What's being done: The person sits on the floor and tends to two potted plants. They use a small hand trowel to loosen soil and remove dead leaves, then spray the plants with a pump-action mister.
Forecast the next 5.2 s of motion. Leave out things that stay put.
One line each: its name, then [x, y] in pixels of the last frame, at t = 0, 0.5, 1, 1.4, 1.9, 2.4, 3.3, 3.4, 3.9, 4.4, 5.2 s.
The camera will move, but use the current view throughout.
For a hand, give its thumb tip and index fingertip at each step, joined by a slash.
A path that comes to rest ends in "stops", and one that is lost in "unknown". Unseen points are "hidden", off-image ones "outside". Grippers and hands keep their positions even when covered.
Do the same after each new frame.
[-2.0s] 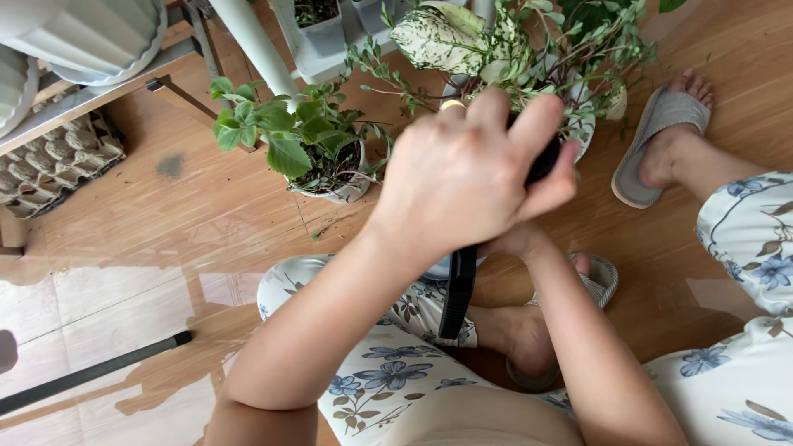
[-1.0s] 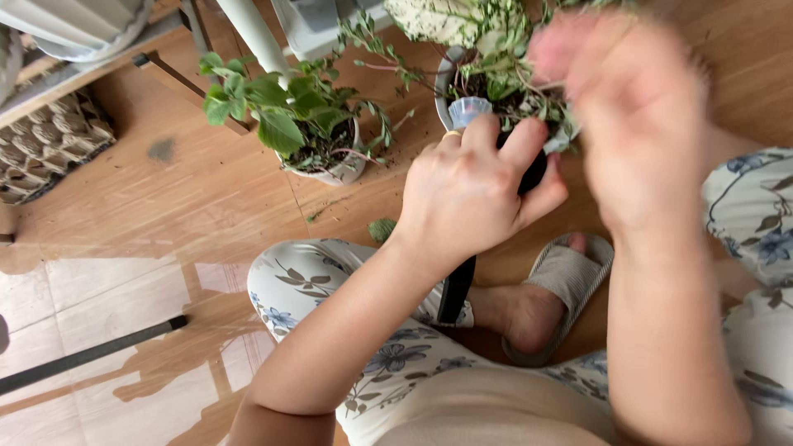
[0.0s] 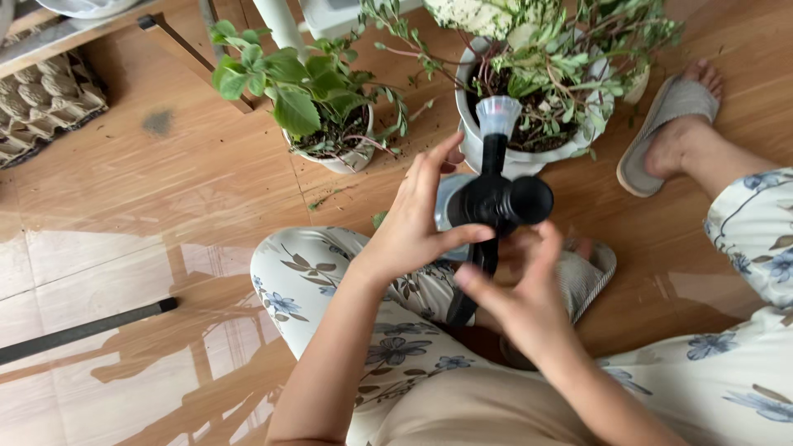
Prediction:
black and translucent pump sprayer: [477, 204] [469, 195] [435, 196] [412, 186] [401, 166] [397, 158] [422, 157] [416, 157] [427, 154] [411, 153] [403, 169]
left hand: [493, 235]/[467, 134] [485, 213]/[436, 151] [466, 199]/[406, 148] [436, 196]/[378, 147] [416, 171]/[370, 131] [410, 165]/[370, 130] [433, 171]/[394, 132] [428, 171]/[388, 134] [423, 164]/[400, 120] [405, 160]/[379, 117] [402, 175]/[368, 141]
right hand: [475, 263]/[536, 211] [484, 231]/[497, 204] [475, 172]/[472, 172] [444, 147]/[442, 144] [427, 123]/[423, 116] [415, 114]/[416, 112] [445, 112]/[446, 111] [439, 115]/[440, 115] [461, 111]/[461, 103] [443, 111]/[443, 103] [437, 126]/[434, 123]

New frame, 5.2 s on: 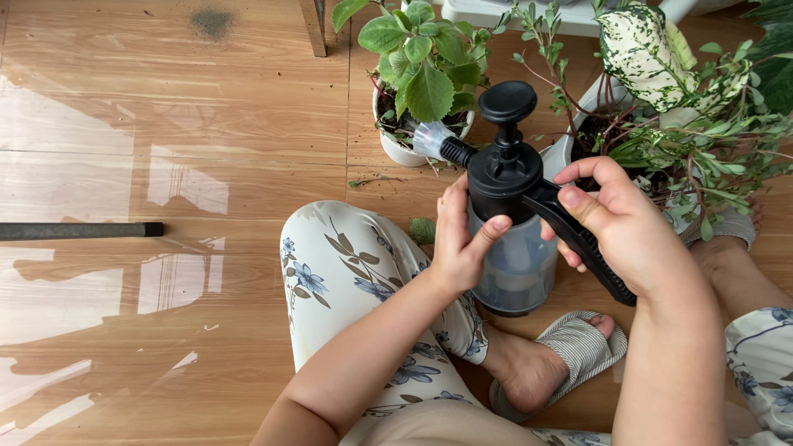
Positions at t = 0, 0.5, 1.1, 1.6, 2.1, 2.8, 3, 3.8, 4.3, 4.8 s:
black and translucent pump sprayer: [507, 211] [517, 220] [518, 199] [519, 201] [522, 200] [533, 196] [551, 229] [561, 247] [568, 251] [561, 249]
small white pot with broad-leaved green plant: [423, 103] [423, 103] [423, 103] [423, 103] [423, 103] [423, 103] [423, 103] [428, 89] [440, 91] [419, 91]
left hand: [507, 218]/[480, 168] [518, 230]/[490, 179] [510, 202]/[490, 152] [512, 204]/[493, 156] [514, 205]/[493, 155] [534, 225]/[506, 168] [557, 264]/[541, 198] [456, 155]/[479, 130] [464, 138]/[457, 105] [363, 83]/[369, 60]
right hand: [566, 188]/[558, 182] [575, 197]/[566, 190] [577, 183]/[567, 173] [579, 186]/[570, 177] [582, 186]/[571, 176] [599, 182]/[576, 183] [588, 255]/[611, 224] [573, 275]/[596, 238] [581, 278]/[599, 249] [576, 281]/[593, 246]

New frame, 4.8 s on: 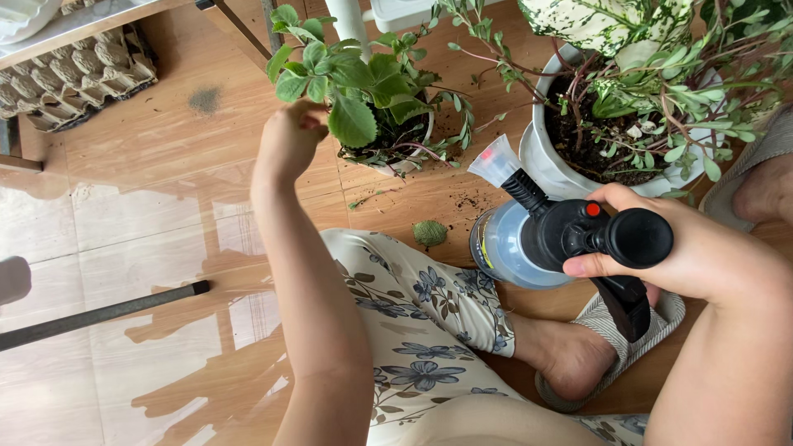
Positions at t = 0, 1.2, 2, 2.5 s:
black and translucent pump sprayer: [548, 238] [586, 244] stops
small white pot with broad-leaved green plant: [379, 119] [371, 136] [372, 131] [406, 110]
left hand: [321, 133]/[321, 110] [351, 126]/[347, 135] [342, 145]/[338, 133] [392, 181]/[391, 179]
right hand: [560, 273]/[580, 226] [674, 331]/[688, 295] [422, 175]/[413, 173] [462, 154]/[465, 150]

